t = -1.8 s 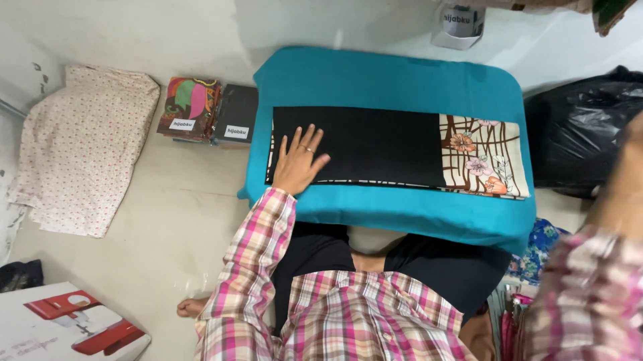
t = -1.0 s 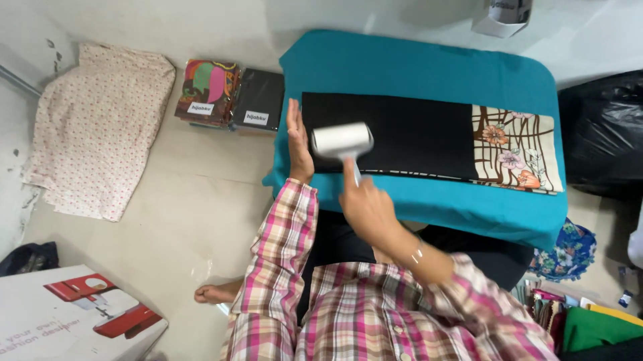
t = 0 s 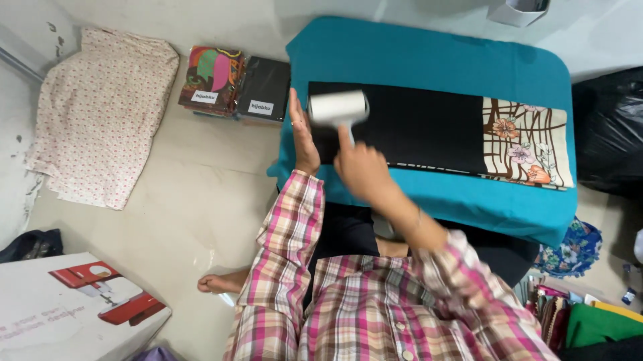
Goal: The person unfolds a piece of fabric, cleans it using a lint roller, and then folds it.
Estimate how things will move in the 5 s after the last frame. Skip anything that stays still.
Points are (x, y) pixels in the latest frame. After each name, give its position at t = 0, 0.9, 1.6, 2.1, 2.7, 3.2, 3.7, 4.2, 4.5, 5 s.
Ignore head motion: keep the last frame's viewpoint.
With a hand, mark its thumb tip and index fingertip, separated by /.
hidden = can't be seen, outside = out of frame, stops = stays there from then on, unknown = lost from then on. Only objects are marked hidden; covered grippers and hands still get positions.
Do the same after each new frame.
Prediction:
white lint roller with grey handle: (339, 114) (395, 107) (418, 97) (448, 99) (486, 102) (509, 116) (535, 149) (545, 169) (563, 115) (559, 135)
left hand: (294, 121)/(290, 90) (354, 132)/(341, 104) (360, 137)/(340, 105) (366, 146)/(339, 104) (369, 152)/(339, 105) (370, 152)/(340, 104) (367, 152)/(338, 101) stops
right hand: (340, 160)/(344, 128) (390, 150)/(401, 120) (412, 140)/(424, 112) (440, 140)/(451, 115) (473, 139)/(487, 119) (501, 150)/(513, 133) (528, 181)/(544, 159) (534, 201)/(556, 179) (546, 153)/(569, 127) (549, 172)/(567, 150)

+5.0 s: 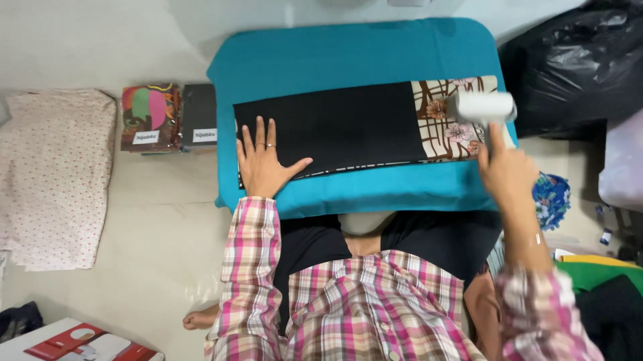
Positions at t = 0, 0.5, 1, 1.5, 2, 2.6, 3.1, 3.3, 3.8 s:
white lint roller with grey handle: (485, 111) (483, 152) (472, 130) (445, 99) (427, 88) (395, 91) (345, 110) (328, 121) (286, 117)
left hand: (310, 162)/(268, 121) (310, 162)/(269, 120) (310, 162)/(268, 122) (310, 163)/(272, 123) (306, 161)/(272, 124) (273, 151)/(255, 129) (258, 151)/(241, 130) (251, 154)/(238, 130) (242, 163)/(229, 131)
right hand: (485, 148)/(496, 124) (487, 184)/(498, 157) (474, 159)/(484, 136) (448, 131)/(454, 111) (426, 124)/(436, 105) (396, 127)/(402, 104) (354, 148)/(356, 120) (337, 158)/(339, 132) (299, 156)/(296, 129)

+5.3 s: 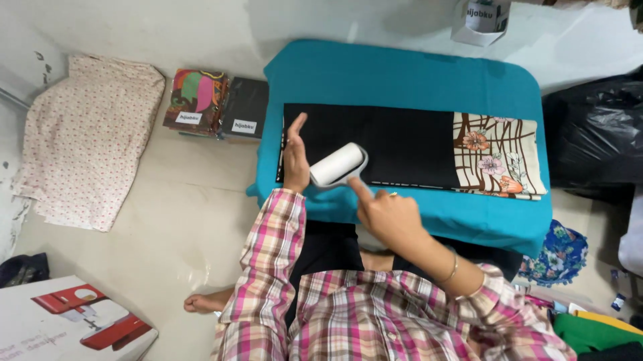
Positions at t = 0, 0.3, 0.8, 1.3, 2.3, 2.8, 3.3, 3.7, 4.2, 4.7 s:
black fabric with cream floral border: (411, 148) (411, 148) (411, 148) (411, 148) (411, 148) (411, 148) (411, 148) (411, 148) (408, 143) (425, 163)
white lint roller with grey handle: (341, 168) (378, 130) (423, 135) (460, 167) (538, 139) outside outside outside stops
left hand: (296, 138)/(302, 116) (329, 144)/(319, 123) (336, 152)/(321, 123) (345, 161)/(321, 121) (347, 163)/(322, 120) (345, 161)/(319, 122) (340, 159)/(315, 121) (345, 189)/(345, 161) (278, 165)/(301, 149) (276, 81)/(268, 77)
right hand: (363, 202)/(354, 177) (389, 165)/(388, 140) (424, 175)/(425, 152) (459, 204)/(461, 179) (514, 176)/(527, 156) outside outside (537, 176)/(546, 162) (537, 187)/(531, 172) (595, 154)/(592, 150)

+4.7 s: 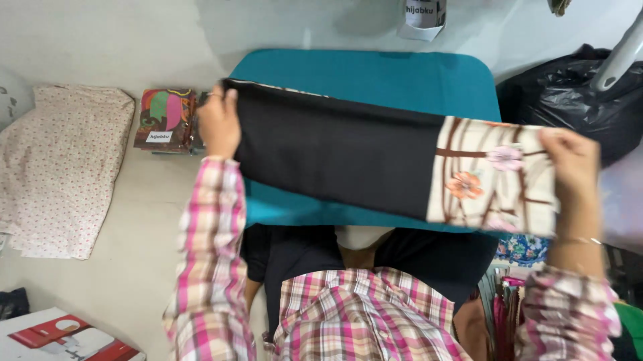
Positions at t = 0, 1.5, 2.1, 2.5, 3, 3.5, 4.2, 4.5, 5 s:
black fabric with cream floral border: (392, 160) (320, 151) (317, 153) (318, 153) (316, 148) (317, 147) (327, 146) (375, 151) (386, 156)
left hand: (231, 95)/(223, 92) (275, 139)/(285, 132) (270, 137)/(265, 119) (270, 135)/(264, 122) (350, 184)/(359, 173) (359, 191)/(361, 164) (348, 185)/(353, 158) (398, 194)/(400, 166) (339, 147)/(320, 143)
right hand: (544, 136)/(541, 133) (355, 173)/(351, 148) (349, 136)/(347, 114) (344, 146)/(345, 121) (365, 128)/(368, 121) (386, 143)/(364, 126) (395, 132)/(383, 128) (449, 136)/(436, 125) (430, 157)/(435, 134)

